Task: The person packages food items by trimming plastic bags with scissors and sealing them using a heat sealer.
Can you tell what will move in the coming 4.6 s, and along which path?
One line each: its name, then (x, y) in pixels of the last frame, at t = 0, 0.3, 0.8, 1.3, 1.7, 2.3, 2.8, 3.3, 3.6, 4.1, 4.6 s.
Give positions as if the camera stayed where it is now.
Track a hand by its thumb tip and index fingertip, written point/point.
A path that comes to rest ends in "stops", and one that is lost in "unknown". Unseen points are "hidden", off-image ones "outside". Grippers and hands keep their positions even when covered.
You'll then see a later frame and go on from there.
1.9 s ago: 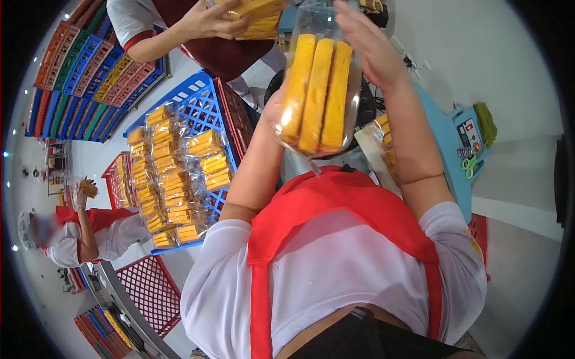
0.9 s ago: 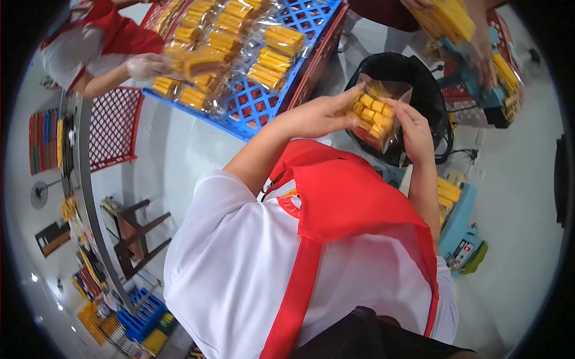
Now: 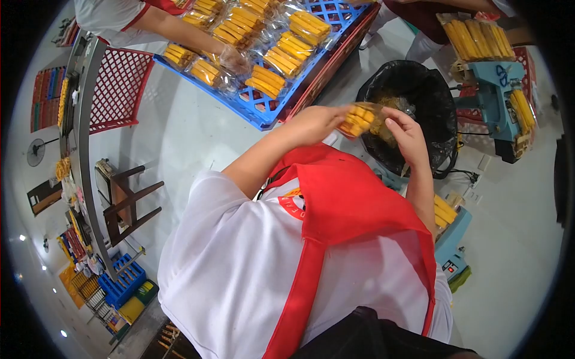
clear bag of yellow sticks: (361, 120) (278, 96) (256, 105) (267, 104) (265, 108) (273, 111) (273, 105) stops
clear bag of yellow sticks: (266, 83) (266, 83) (266, 83) (266, 83) (266, 83) (266, 83) (266, 83) (271, 76) (263, 43) (485, 90) (520, 122)
left hand: (343, 119)/(348, 106) (267, 100)/(270, 94) (254, 116)/(247, 107) (268, 119)/(255, 107) (257, 100)/(242, 109) (263, 102)/(256, 104) (254, 74)/(255, 79) (257, 76)/(257, 78) (249, 57)/(249, 58) (426, 33)/(432, 29) (502, 134)/(507, 54)
right hand: (390, 121)/(383, 112) (382, 125)/(377, 117) (373, 130)/(369, 121) (370, 133)/(367, 125) (374, 138)/(371, 130) (378, 144)/(374, 136) (374, 147)/(371, 141) (369, 146)/(367, 141) (386, 134)/(382, 128) (469, 113)/(448, 90) (502, 163)/(486, 130)

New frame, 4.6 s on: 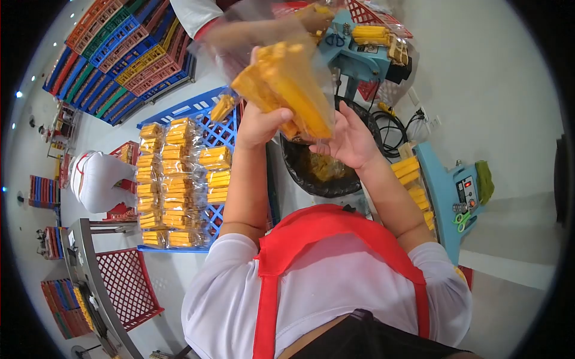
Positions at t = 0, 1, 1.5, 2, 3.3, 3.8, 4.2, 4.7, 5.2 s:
clear bag of yellow sticks: (283, 88) (302, 98) (307, 141) (258, 109) (269, 124) (278, 123) (284, 125) (279, 124) (280, 123)
left hand: (288, 109)/(261, 60) (276, 90)/(304, 81) (301, 126)/(335, 125) (210, 123)/(239, 90) (235, 131)/(259, 102) (244, 132)/(270, 104) (242, 129)/(268, 100) (255, 135)/(281, 101) (250, 133)/(277, 104)
right hand: (347, 102)/(318, 105) (332, 124)/(338, 84) (361, 93)/(361, 97) (350, 120)/(340, 112) (325, 153)/(316, 134) (331, 145)/(329, 123) (346, 145)/(349, 118) (326, 134)/(319, 111) (332, 136)/(327, 111)

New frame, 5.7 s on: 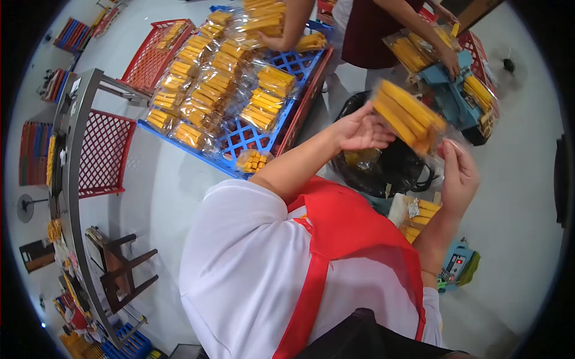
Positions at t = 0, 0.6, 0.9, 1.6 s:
clear bag of yellow sticks: (408, 117) (385, 150) (400, 159) (461, 137)
left hand: (369, 102)/(393, 120) (226, 76)/(222, 77) (339, 112)/(347, 65) (454, 156)/(451, 80)
right hand: (445, 147)/(443, 144) (421, 159)/(416, 159) (420, 145)/(418, 145) (504, 177)/(493, 157)

